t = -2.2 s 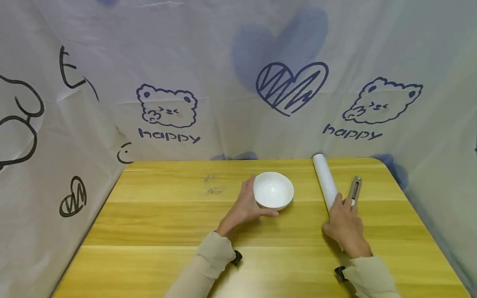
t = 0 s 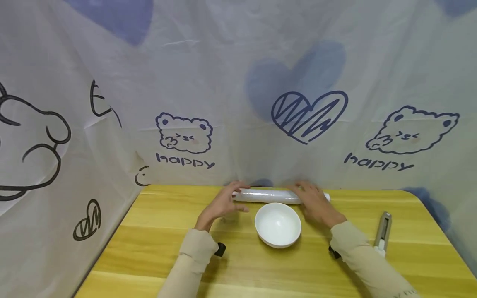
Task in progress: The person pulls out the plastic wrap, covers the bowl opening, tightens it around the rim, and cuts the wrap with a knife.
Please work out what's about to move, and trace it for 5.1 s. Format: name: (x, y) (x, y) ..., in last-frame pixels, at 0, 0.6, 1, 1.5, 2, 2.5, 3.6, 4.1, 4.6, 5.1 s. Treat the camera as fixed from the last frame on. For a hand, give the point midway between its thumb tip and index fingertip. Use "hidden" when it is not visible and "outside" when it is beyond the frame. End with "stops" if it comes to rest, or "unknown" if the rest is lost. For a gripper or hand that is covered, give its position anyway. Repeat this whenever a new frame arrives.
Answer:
left hand: (249, 199) (245, 191) (243, 193) (240, 192) (238, 194) (239, 191) (244, 192) (253, 197) stops
right hand: (289, 191) (302, 195) (307, 196) (309, 196) (312, 197) (313, 194) (308, 191) (295, 197) stops

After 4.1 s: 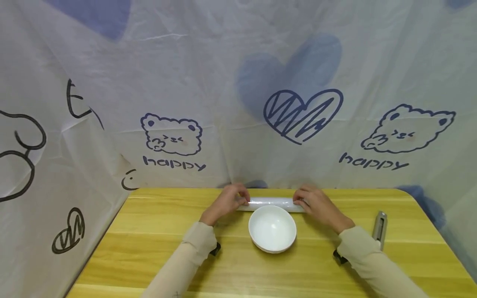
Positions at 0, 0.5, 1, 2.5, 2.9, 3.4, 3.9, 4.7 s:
left hand: (247, 199) (250, 200) (249, 199) (255, 202) (254, 198) (254, 197) (261, 202) (262, 197)
right hand: (290, 198) (286, 196) (286, 199) (278, 201) (281, 200) (276, 201) (277, 200) (274, 195)

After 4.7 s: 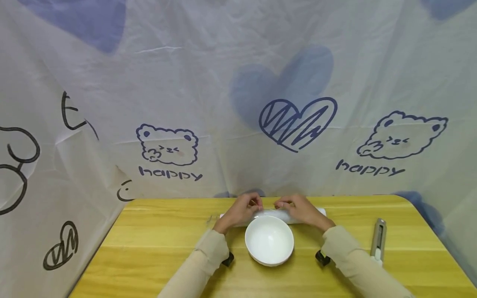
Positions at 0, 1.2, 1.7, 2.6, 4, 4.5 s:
roll of plastic wrap: (271, 214) (270, 211) (268, 203) (268, 202) (266, 224) (266, 224)
left hand: (259, 205) (248, 193) (245, 180) (243, 165) (241, 167) (239, 175)
right hand: (272, 203) (280, 192) (278, 180) (277, 166) (276, 167) (278, 173)

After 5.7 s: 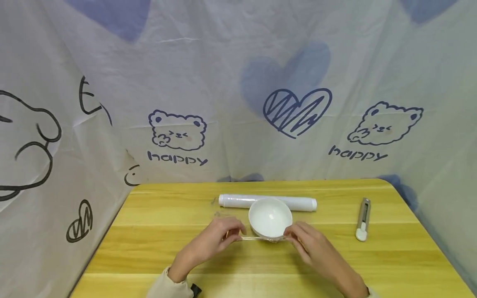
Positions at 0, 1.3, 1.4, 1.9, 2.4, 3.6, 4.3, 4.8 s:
white bowl: (270, 219) (270, 219) (270, 219) (270, 219) (270, 219) (265, 222) (258, 216) (258, 213)
roll of plastic wrap: (268, 201) (268, 201) (268, 201) (268, 201) (268, 201) (279, 209) (283, 221) (282, 221)
left hand: (243, 233) (246, 233) (248, 230) (249, 223) (244, 221) (257, 225) (246, 215) (248, 211)
right hand: (282, 233) (289, 235) (289, 232) (289, 223) (295, 219) (290, 213) (284, 222) (282, 209)

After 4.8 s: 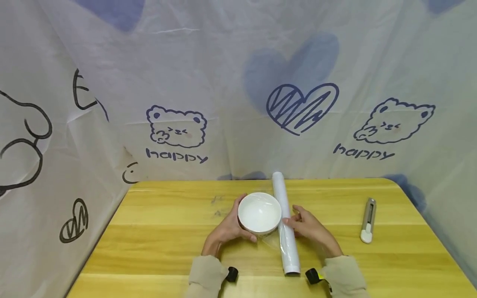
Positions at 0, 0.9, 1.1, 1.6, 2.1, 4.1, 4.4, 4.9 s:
roll of plastic wrap: (285, 222) (293, 217) (294, 216) (296, 216) (296, 219) stops
grey utility knife: (368, 220) (368, 220) (368, 220) (368, 220) (368, 220) hidden (362, 206) (361, 205)

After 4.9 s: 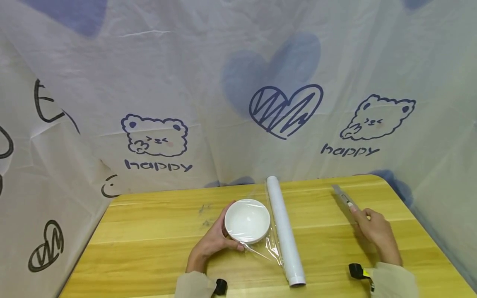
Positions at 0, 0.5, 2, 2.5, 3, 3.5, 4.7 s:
grey utility knife: (350, 205) (348, 199) (281, 189) (279, 189) (277, 186) (277, 192) (285, 221)
left hand: (237, 219) (232, 216) (262, 185) (267, 184) stops
right hand: (348, 212) (343, 205) (280, 195) (279, 191) (276, 191) (277, 196) (284, 223)

